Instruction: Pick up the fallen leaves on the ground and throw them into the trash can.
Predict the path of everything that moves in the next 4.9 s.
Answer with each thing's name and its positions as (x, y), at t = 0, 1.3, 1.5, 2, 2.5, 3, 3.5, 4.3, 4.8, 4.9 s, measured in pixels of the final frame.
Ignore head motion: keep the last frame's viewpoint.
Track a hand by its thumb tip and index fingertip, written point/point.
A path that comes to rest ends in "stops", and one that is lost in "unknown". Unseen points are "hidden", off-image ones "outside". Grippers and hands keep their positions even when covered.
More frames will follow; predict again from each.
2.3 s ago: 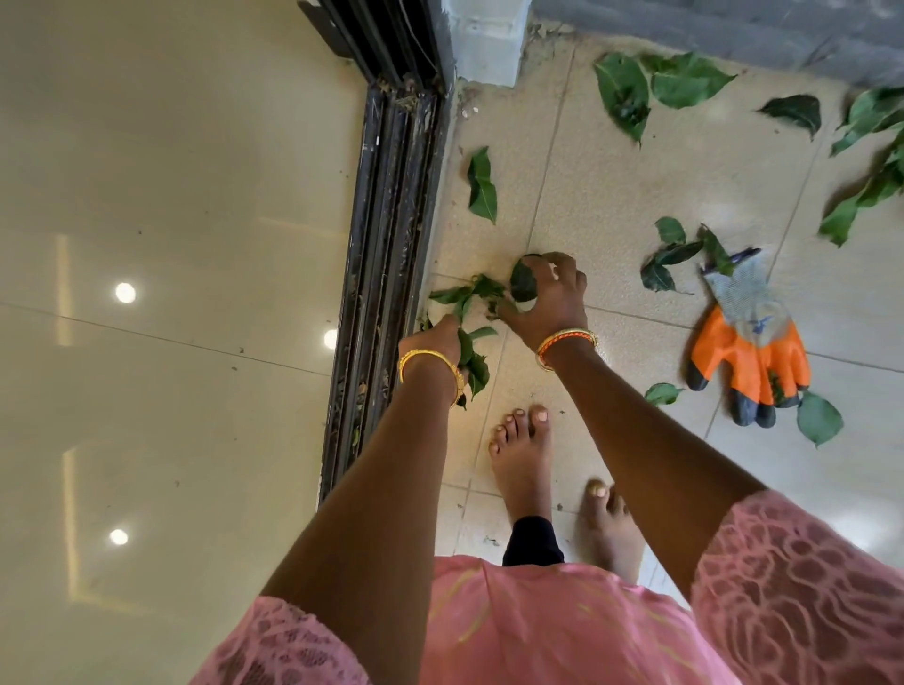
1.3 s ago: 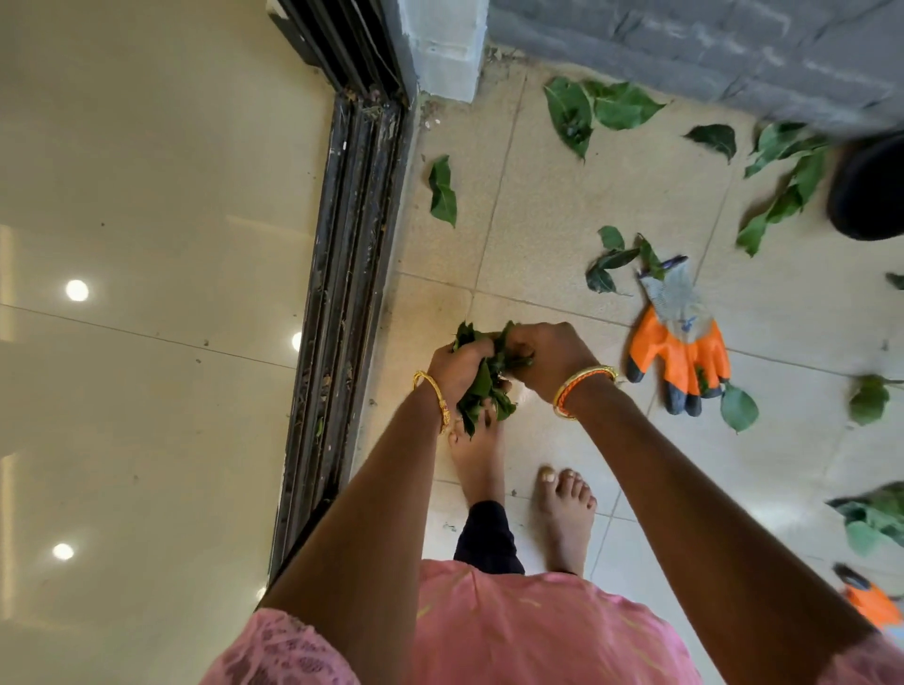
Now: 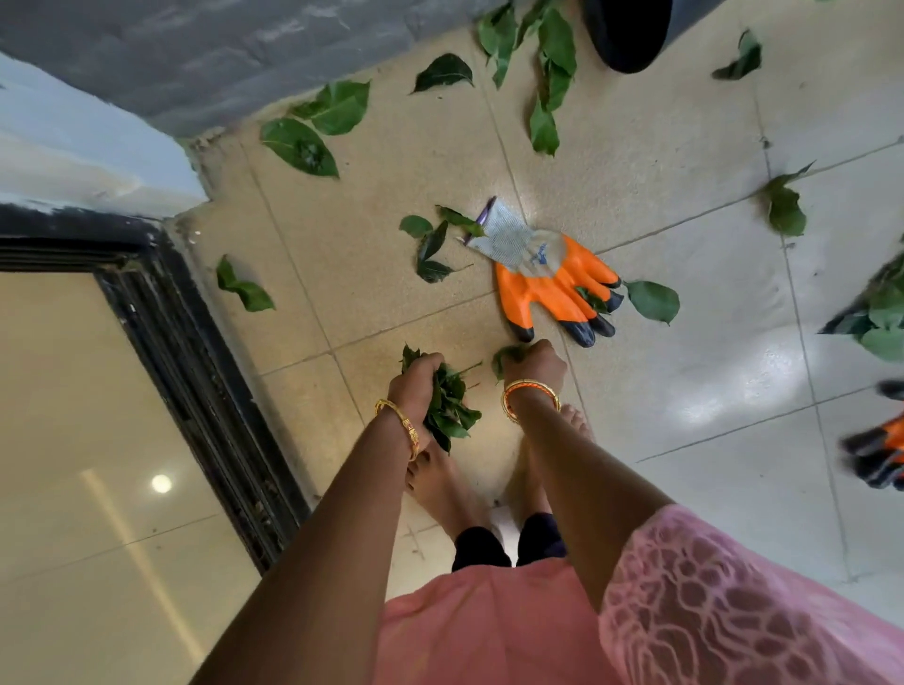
bunch of green leaves: (446, 401) (403, 370) (400, 374) (408, 356) (382, 393) (296, 402) (309, 395) (234, 578) hidden hidden
curled green leaf: (243, 287) (243, 287) (243, 287) (243, 287) (243, 287) (243, 287) (302, 317) hidden hidden hidden
sprig of dark green leaves: (434, 242) (418, 249) (413, 259) (402, 308) hidden hidden hidden hidden hidden hidden
left hand: (448, 360)/(452, 376) (381, 328)/(391, 342) (376, 334)/(386, 348) (377, 303)/(398, 335) (358, 331)/(388, 358) (248, 363)/(279, 384) (269, 353)/(305, 367) (126, 477)/(257, 468) unknown
right hand: (510, 350)/(523, 353) (440, 264)/(419, 230) (438, 256)/(426, 246) (408, 303)/(401, 303) (376, 361)/(350, 320) (269, 313)/(224, 285) (300, 302)/(286, 295) (143, 544)/outside unknown

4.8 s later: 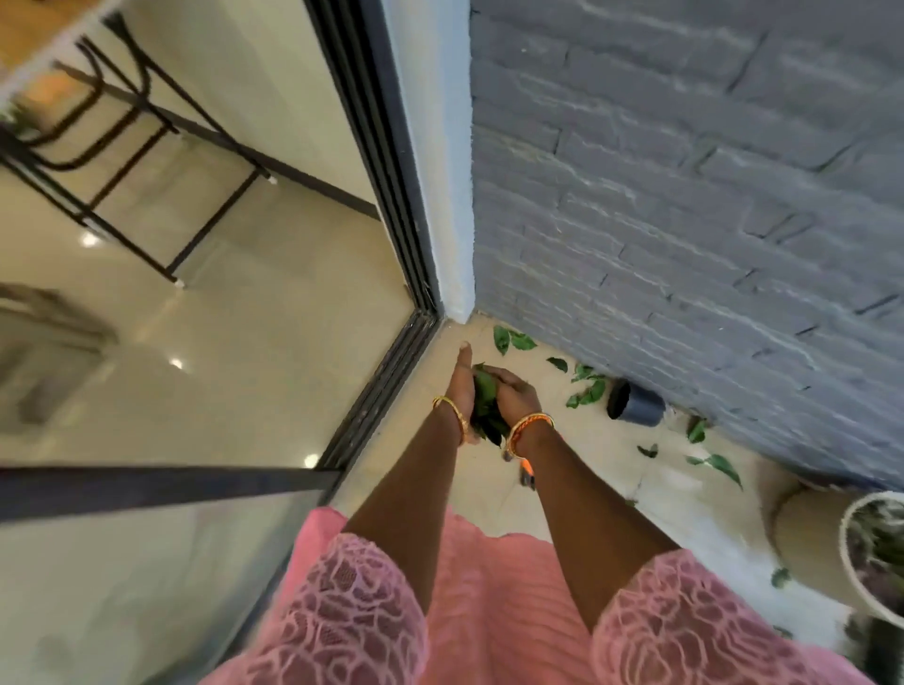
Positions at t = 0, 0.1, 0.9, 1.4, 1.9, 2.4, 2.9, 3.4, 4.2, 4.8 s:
bunch of green leaves: (486, 404) (499, 435) outside outside hidden hidden hidden outside stops
left hand: (470, 354)/(516, 392) (471, 389)/(525, 416) outside unknown
right hand: (489, 388)/(479, 373) (498, 418)/(488, 403) outside outside unknown

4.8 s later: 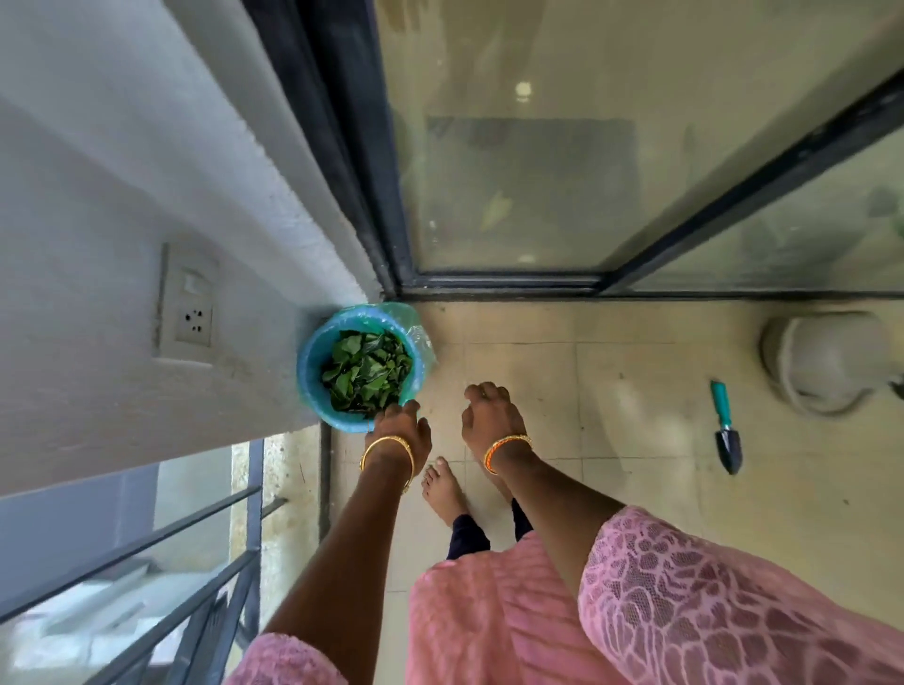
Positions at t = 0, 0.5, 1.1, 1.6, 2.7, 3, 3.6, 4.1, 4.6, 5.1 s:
left hand: (426, 417)/(417, 401) (637, 423)/(620, 388) outside outside outside outside outside outside outside outside
right hand: (473, 409)/(472, 389) (680, 469)/(692, 447) outside outside outside outside outside outside outside outside

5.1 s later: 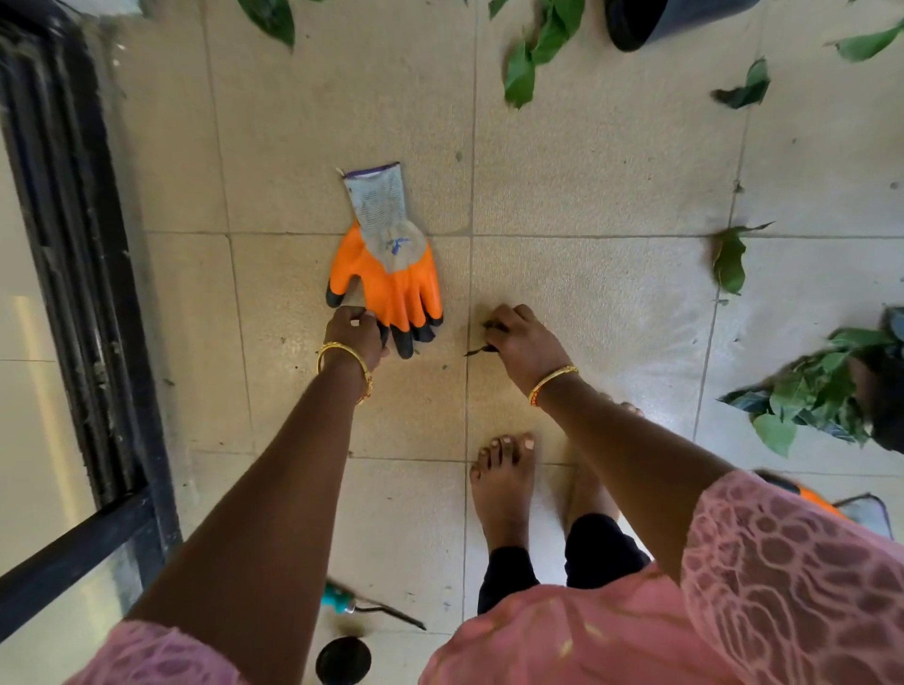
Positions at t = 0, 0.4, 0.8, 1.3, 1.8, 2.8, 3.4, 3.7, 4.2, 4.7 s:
orange and grey gardening glove: (388, 263) (403, 236) stops
handful of green leaves: (489, 339) (524, 324) (597, 330) (655, 353) (725, 380) hidden (811, 346) (762, 340) (737, 327) (801, 385)
crumpled green leaf: (730, 260) (730, 260) (730, 260) (729, 246) (730, 380) hidden hidden hidden hidden hidden
left hand: (369, 311)/(372, 310) (535, 324)/(519, 312) (595, 283)/(608, 321) (636, 315)/(629, 336) (764, 305)/(743, 359) (742, 338)/(728, 348) (872, 331)/(819, 342) (777, 329)/(782, 333) (757, 324)/(761, 329) (848, 387)/(809, 381)
right hand: (506, 356)/(496, 342) (536, 336)/(542, 327) (645, 318)/(628, 323) (723, 292)/(722, 250) (736, 365)/(739, 356) outside/(879, 350) (817, 357)/(808, 337) (848, 384)/(849, 384) (770, 396)/(771, 415) (808, 391)/(796, 381)

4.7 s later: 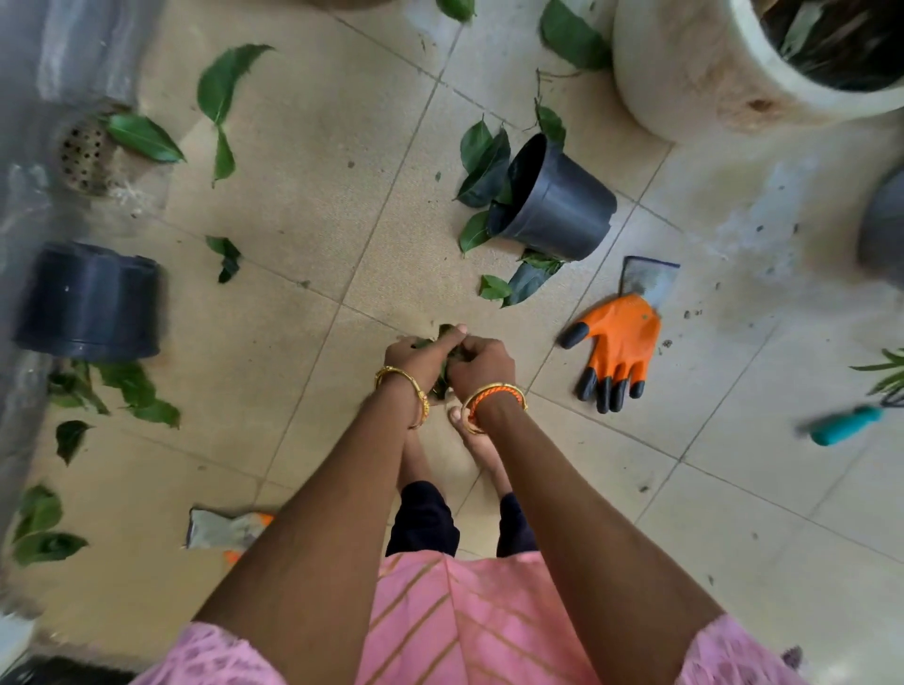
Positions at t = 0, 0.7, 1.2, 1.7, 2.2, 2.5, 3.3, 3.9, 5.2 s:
small black plastic pot: (555, 199) (571, 158) (543, 178) stops
handful of green leaves: (444, 363) (417, 383) (408, 367) (409, 364) (384, 326) (346, 310) (368, 281) (361, 256) (349, 333)
broad dark green leaves: (483, 164) (483, 164) (483, 164) (483, 164) (483, 164) (483, 164) (485, 139) (440, 177) hidden
left hand: (462, 330)/(446, 351) (419, 367)/(429, 363) (414, 351)/(422, 348) (424, 337)/(425, 346) (377, 298)/(389, 333) (356, 302)/(372, 321) (367, 268)/(375, 283) (384, 218)/(384, 256) (351, 308)/(351, 316)
right hand: (453, 356)/(441, 362) (550, 250)/(547, 219) (495, 284)/(514, 253) (473, 312)/(478, 310) (398, 350)/(374, 352) (375, 333)/(364, 333) (464, 173)/(476, 127) (449, 199)/(443, 178) (394, 225)/(410, 209)

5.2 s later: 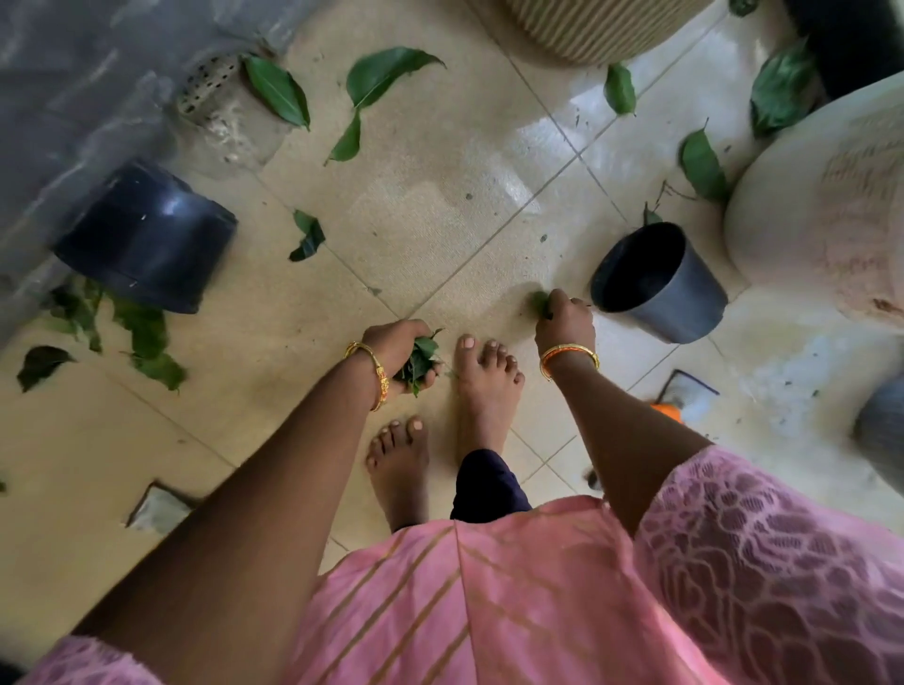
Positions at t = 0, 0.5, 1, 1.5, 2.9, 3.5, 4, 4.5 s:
handful of green leaves: (418, 362) (464, 338) (485, 322) (468, 289) (541, 230) (595, 184) (560, 199) (552, 195)
long green leaf: (702, 165) (702, 165) (702, 165) (702, 165) (719, 143) (607, 152) (570, 166) hidden
wide wrinkled green leaf: (781, 88) (781, 88) (781, 88) (781, 88) (781, 88) (781, 88) (800, 64) (717, 79)
left hand: (428, 337)/(427, 345) (496, 304)/(484, 332) (478, 299)/(498, 278) (481, 254)/(479, 260) (540, 202)/(547, 211) (606, 154)/(599, 169) (559, 180)/(568, 181) (554, 166)/(558, 178)
right hand: (542, 290)/(547, 274) (470, 338)/(474, 331) (665, 204)/(674, 198) (664, 227)/(668, 215) (682, 178)/(694, 156) (617, 161)/(618, 154) (732, 99)/(753, 60) (710, 117)/(706, 93)

